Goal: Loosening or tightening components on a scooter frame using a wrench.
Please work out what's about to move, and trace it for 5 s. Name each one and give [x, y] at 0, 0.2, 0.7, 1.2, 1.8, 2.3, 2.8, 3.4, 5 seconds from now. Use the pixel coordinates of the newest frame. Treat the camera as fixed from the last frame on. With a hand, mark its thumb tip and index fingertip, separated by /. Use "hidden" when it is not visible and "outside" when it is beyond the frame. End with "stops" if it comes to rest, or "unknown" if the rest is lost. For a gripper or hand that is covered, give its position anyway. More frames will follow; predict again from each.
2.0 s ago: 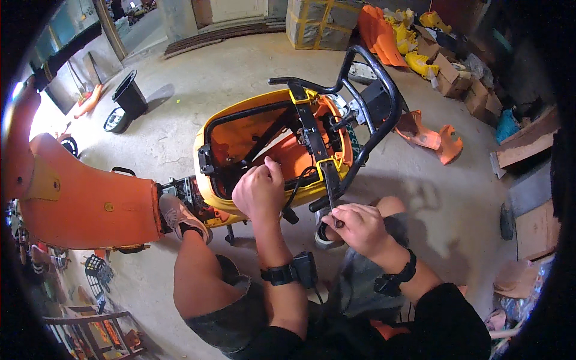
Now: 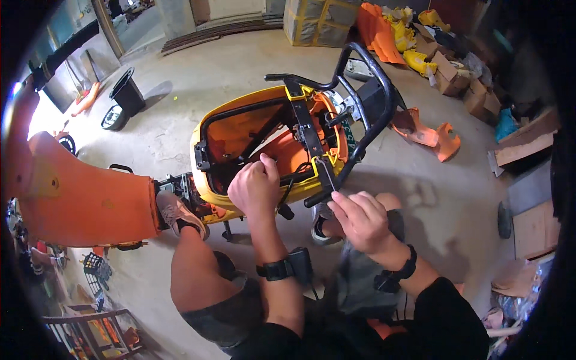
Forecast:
metal socket wrench: [330, 182] [326, 185] [321, 194] [349, 161] [339, 181] [323, 179] [322, 185] [328, 181] [328, 178]
left hand: [262, 155]/[262, 175] [261, 154]/[262, 174] [261, 155]/[261, 175] [264, 155]/[263, 173] [263, 155]/[263, 176] [261, 155]/[261, 174] [257, 155]/[257, 171] [257, 158]/[247, 173] [296, 174]/[301, 166]
right hand: [330, 208]/[334, 196] [326, 214]/[329, 198] [313, 224]/[317, 204] [362, 159]/[362, 160] [330, 195]/[343, 186] [317, 207]/[319, 186] [321, 216]/[315, 195] [327, 198]/[325, 186] [327, 198]/[333, 182]

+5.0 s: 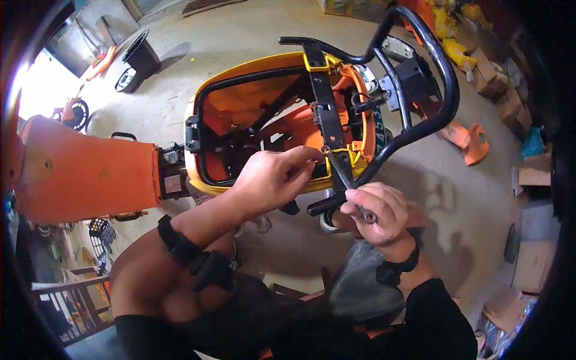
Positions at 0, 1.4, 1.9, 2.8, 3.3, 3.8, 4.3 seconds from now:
metal socket wrench: [347, 183] [374, 162] [339, 198] [343, 201] [372, 160] [345, 199] [376, 159]
left hand: [309, 168]/[317, 158] [304, 175]/[327, 151] stops
right hand: [340, 205]/[351, 191] [393, 164]/[395, 159] [337, 229]/[339, 220] [340, 229]/[350, 221] [395, 163]/[394, 154] [344, 229]/[351, 223] [401, 168]/[404, 153]

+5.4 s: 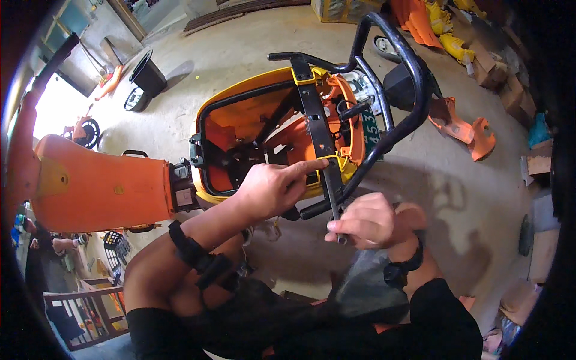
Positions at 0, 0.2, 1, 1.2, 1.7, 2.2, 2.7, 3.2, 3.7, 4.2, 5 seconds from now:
metal socket wrench: [333, 202] [350, 198] [359, 189] [375, 158] [360, 185] [335, 197] [364, 168] [336, 202] [356, 186] [324, 203] [336, 199]
left hand: [300, 182]/[321, 161] [303, 182]/[325, 162] [310, 183]/[331, 164] [308, 182]/[329, 163] [311, 181]/[330, 163] [306, 181]/[326, 161] [304, 184]/[325, 162] [303, 187]/[328, 159] [299, 187]/[325, 158] [298, 184]/[322, 160] [310, 182]/[333, 162]
right hand: [336, 233]/[334, 225] [360, 227]/[360, 217] [367, 217]/[371, 206] [399, 157]/[394, 155] [372, 213]/[372, 205] [336, 225]/[335, 221] [381, 168]/[378, 169] [338, 233]/[332, 228] [361, 203]/[364, 194] [331, 235]/[321, 229] [340, 230]/[336, 225]

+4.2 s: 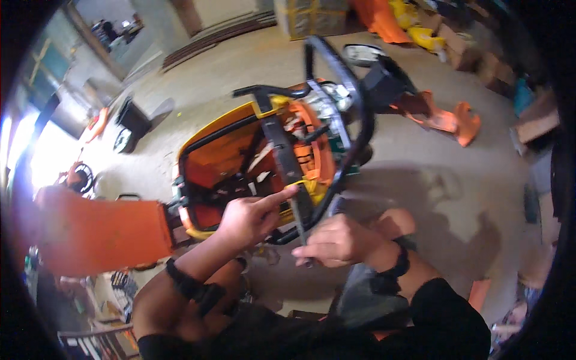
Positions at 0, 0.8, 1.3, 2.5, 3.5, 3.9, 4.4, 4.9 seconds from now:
metal socket wrench: [300, 227] [312, 221] [344, 182] [322, 214] [361, 224] [357, 219] [362, 220] [367, 212]
left hand: [274, 212]/[292, 186] [285, 208]/[304, 187] [285, 207]/[302, 184] [276, 205]/[295, 188] [292, 196]/[287, 192] [292, 200]/[289, 190] [293, 202]/[289, 193] [302, 197]/[298, 184]
right hand: [312, 256]/[298, 252] [321, 249]/[315, 245] [364, 185]/[357, 174] [329, 235]/[333, 222] [376, 156]/[360, 189] [371, 158]/[359, 183] [374, 158]/[362, 185] [377, 152]/[367, 178]

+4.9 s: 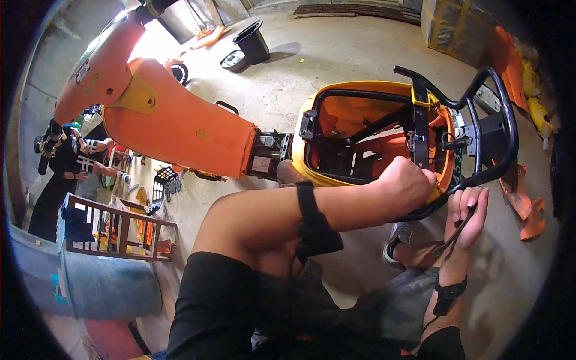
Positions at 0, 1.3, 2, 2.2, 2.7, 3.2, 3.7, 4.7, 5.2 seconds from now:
metal socket wrench: [456, 234] [453, 235] [452, 237] [452, 237] [454, 236] [454, 236] [455, 237] [454, 236] [462, 219]
left hand: [414, 190]/[416, 178] [410, 187]/[407, 182] [416, 189]/[405, 177] [417, 185]/[408, 174] [409, 185]/[410, 173] [408, 182]/[404, 178] [406, 185]/[407, 178] [408, 179]/[402, 172] [404, 140]/[410, 158]

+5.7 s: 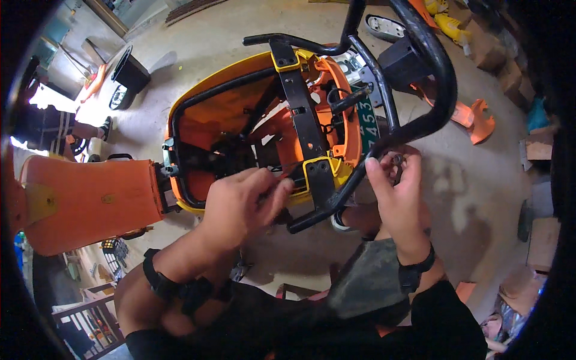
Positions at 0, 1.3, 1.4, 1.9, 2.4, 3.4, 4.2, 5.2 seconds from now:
metal socket wrench: [396, 162] [377, 169] [377, 170] [380, 167] [369, 170] [379, 174] [380, 177] [378, 180]
left hand: [291, 196]/[271, 189] [309, 237]/[278, 194] [310, 238]/[278, 195] [233, 149]/[235, 145] [306, 228]/[312, 186] [313, 230]/[319, 189] [309, 228]/[319, 191] [304, 228]/[320, 194]
right hand: [370, 162]/[385, 148] [357, 159]/[366, 144] [357, 160]/[366, 145] [357, 157]/[368, 135] [348, 159]/[362, 145] [354, 168]/[363, 143] stops

